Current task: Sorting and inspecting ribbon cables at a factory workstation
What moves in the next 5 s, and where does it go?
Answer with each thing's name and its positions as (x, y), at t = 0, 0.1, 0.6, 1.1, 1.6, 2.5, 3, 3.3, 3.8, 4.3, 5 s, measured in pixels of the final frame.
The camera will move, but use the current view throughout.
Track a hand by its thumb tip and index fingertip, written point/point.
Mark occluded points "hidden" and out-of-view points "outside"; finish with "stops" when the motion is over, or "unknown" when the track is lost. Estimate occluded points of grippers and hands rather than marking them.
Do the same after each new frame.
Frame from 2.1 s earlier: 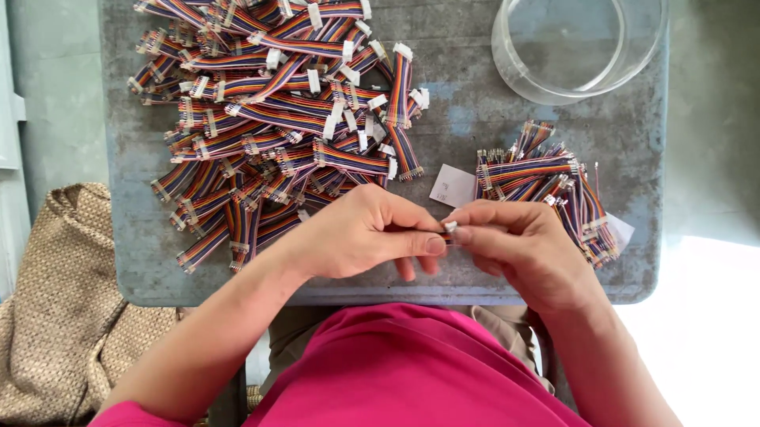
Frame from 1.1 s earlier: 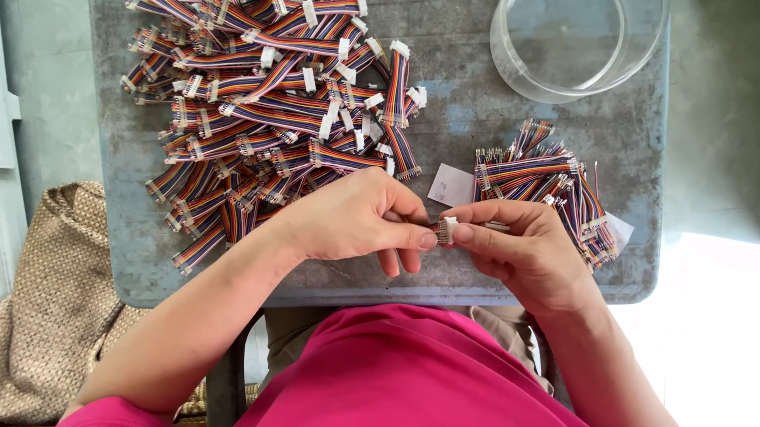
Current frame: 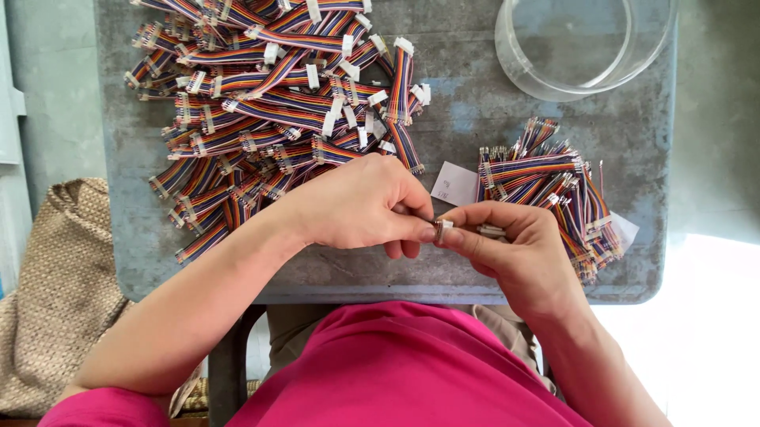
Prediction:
rainbow ribbon cable: (528, 167) (528, 167) (528, 167) (528, 167) (528, 167) (529, 169) (525, 160) (473, 168) (452, 211) (436, 232) (432, 225)
small white connector housing: (446, 227) (446, 217) (452, 212) (455, 211) (448, 214) (382, 162) stops
left hand: (431, 237)/(435, 248) (430, 233)/(432, 246) (428, 209)/(431, 230) (435, 207)/(430, 223) (427, 219)/(420, 233) (501, 190)/(471, 170) (487, 208)/(484, 185) (474, 203)/(487, 191) (485, 199)/(489, 202) (479, 217)/(483, 222) (470, 205)/(474, 205)
right hand: (440, 236)/(448, 225) (441, 225)/(445, 214) (448, 216)/(449, 207) (452, 219)/(453, 208) (442, 219)/(448, 210) (601, 147)/(582, 137) (487, 197)/(491, 231) (455, 226)/(451, 222) (497, 179)/(489, 167) (499, 185)/(478, 191) (482, 180)/(473, 187)

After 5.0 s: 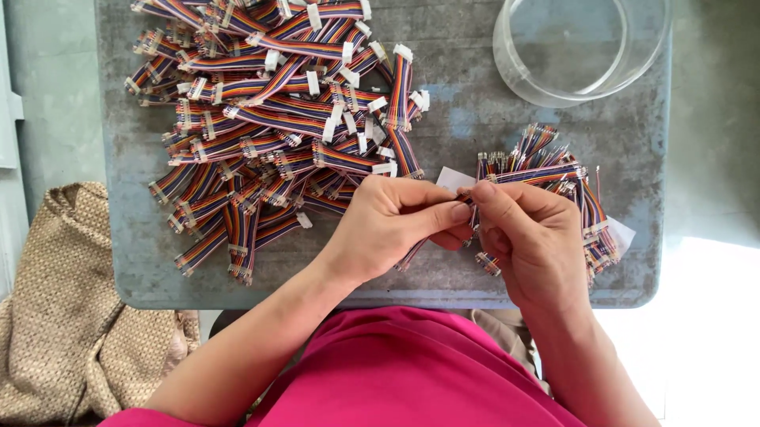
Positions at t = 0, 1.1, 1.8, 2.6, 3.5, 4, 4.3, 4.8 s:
rainbow ribbon cable: (432, 231) (423, 232) (417, 234) (417, 231) (417, 226) (411, 217) (412, 217) (411, 226)
left hand: (469, 211)/(473, 211) (445, 243)/(456, 242) (434, 243)/(436, 251) (432, 241)/(433, 250) (434, 240)/(442, 255) (427, 229)/(428, 244) (426, 229)/(428, 242) (425, 213)/(432, 231)
right hand: (481, 186)/(471, 193) (451, 210)/(453, 211) (461, 236)/(450, 212) (460, 240)/(458, 218) (444, 233)/(451, 218) (438, 232)/(444, 214) (436, 228)/(442, 212) (449, 222)/(446, 209)

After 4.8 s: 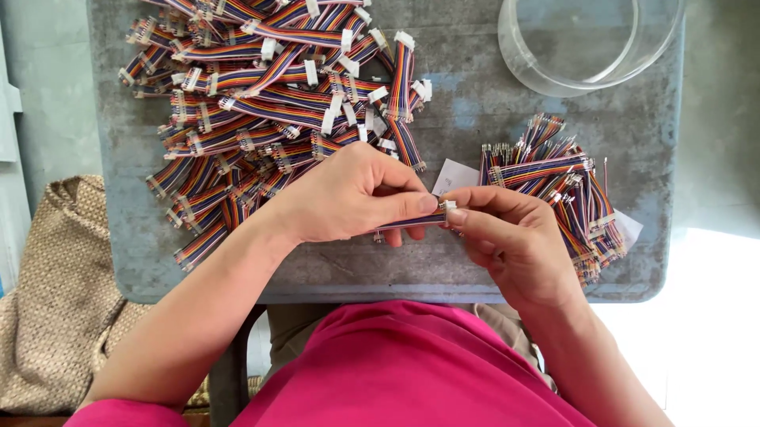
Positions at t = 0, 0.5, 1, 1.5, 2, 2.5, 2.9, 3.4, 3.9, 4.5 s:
rainbow ribbon cable: (411, 221) (418, 219) (413, 218) (413, 218) (409, 207) (408, 203) (403, 205) hidden hidden hidden
rainbow ribbon cable: (539, 167) (539, 167) (539, 167) (539, 167) (539, 167) (539, 167) (539, 167) (527, 172) (509, 157) (442, 160)
small white connector housing: (450, 208) (446, 212) (440, 214) (439, 210) (437, 208) (436, 202) (432, 207) hidden hidden hidden
left hand: (425, 207)/(433, 225) (430, 206)/(438, 210) (426, 213)/(437, 216) (428, 205)/(431, 214) (420, 214)/(411, 223) (419, 208)/(402, 217) (420, 197)/(407, 215) (498, 192)/(469, 174) (474, 193)/(467, 164) (457, 160)/(466, 157)
right hand: (450, 215)/(448, 202) (443, 223)/(444, 208) (437, 224)/(442, 207) (436, 218)/(441, 207) (432, 216)/(438, 205) (436, 210)/(431, 201) (429, 212)/(428, 206) (629, 141)/(597, 141) (480, 196)/(459, 200) (439, 209)/(434, 216)

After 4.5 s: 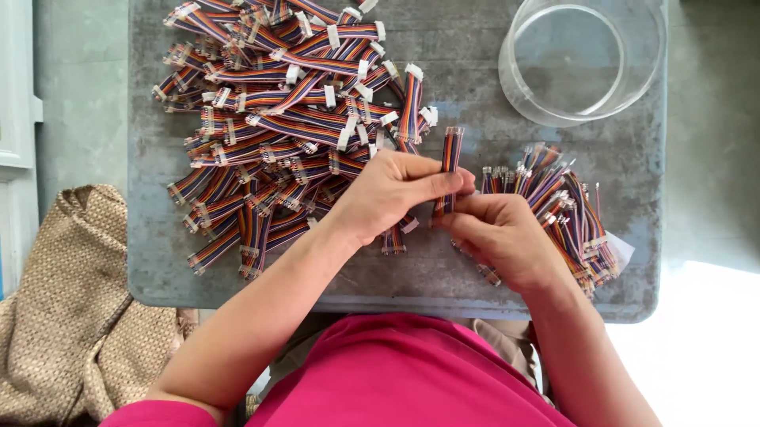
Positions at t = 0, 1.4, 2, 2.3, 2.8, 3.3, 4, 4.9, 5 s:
rainbow ribbon cable: (449, 174) (419, 188) (415, 201) (411, 208) (405, 213) (408, 210) (412, 202) stops
small white connector housing: hidden (466, 176) (451, 195) (454, 200) (456, 205) (455, 203) stops
left hand: (463, 176)/(470, 174) (450, 183)/(457, 186) (452, 214)/(457, 218) (438, 218)/(440, 224) (435, 216)/(437, 222) (434, 214)/(443, 214) (433, 209)/(444, 208) (437, 197)/(433, 212) (436, 199)/(433, 217)
right hand: (445, 222)/(439, 228) (471, 173)/(462, 159) (452, 205)/(446, 186) (454, 204)/(447, 192) (455, 213)/(450, 193) (459, 211)/(455, 194) (447, 210)/(451, 196) stops

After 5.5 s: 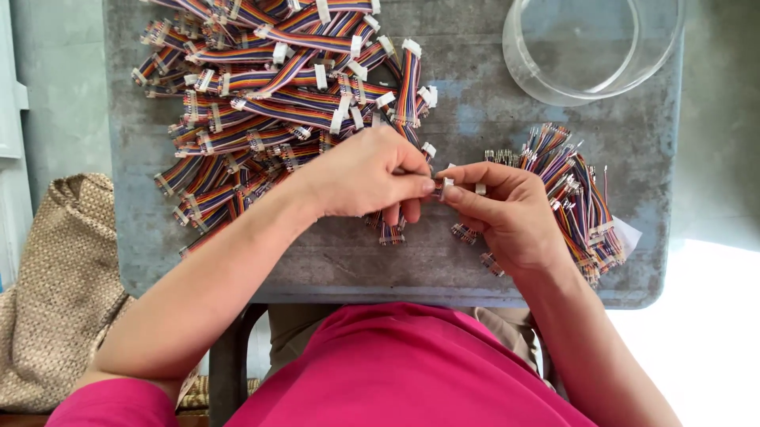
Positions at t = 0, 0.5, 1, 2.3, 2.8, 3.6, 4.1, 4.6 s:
rainbow ribbon cable: (410, 187) (409, 188) (409, 184) (416, 156) (417, 160) (375, 104) stops
rainbow ribbon cable: hidden hidden hidden hidden hidden (534, 191) (516, 144) (517, 170)
small white connector housing: (448, 185) (444, 187) (445, 182) (448, 170) (450, 167) (396, 60) stops
left hand: (425, 187)/(435, 205) (425, 193)/(429, 210) (423, 184)/(424, 201) (429, 173)/(417, 169) (435, 170)/(426, 173) (507, 213)/(483, 213) (486, 188)/(497, 188) (524, 184)/(530, 189)
right hand: (443, 192)/(444, 176) (440, 194)/(440, 180) (440, 189)/(444, 174) (454, 173)/(450, 155) (452, 173)/(447, 157) (630, 129)/(613, 112) (502, 177)/(498, 211) (494, 217)/(513, 250)

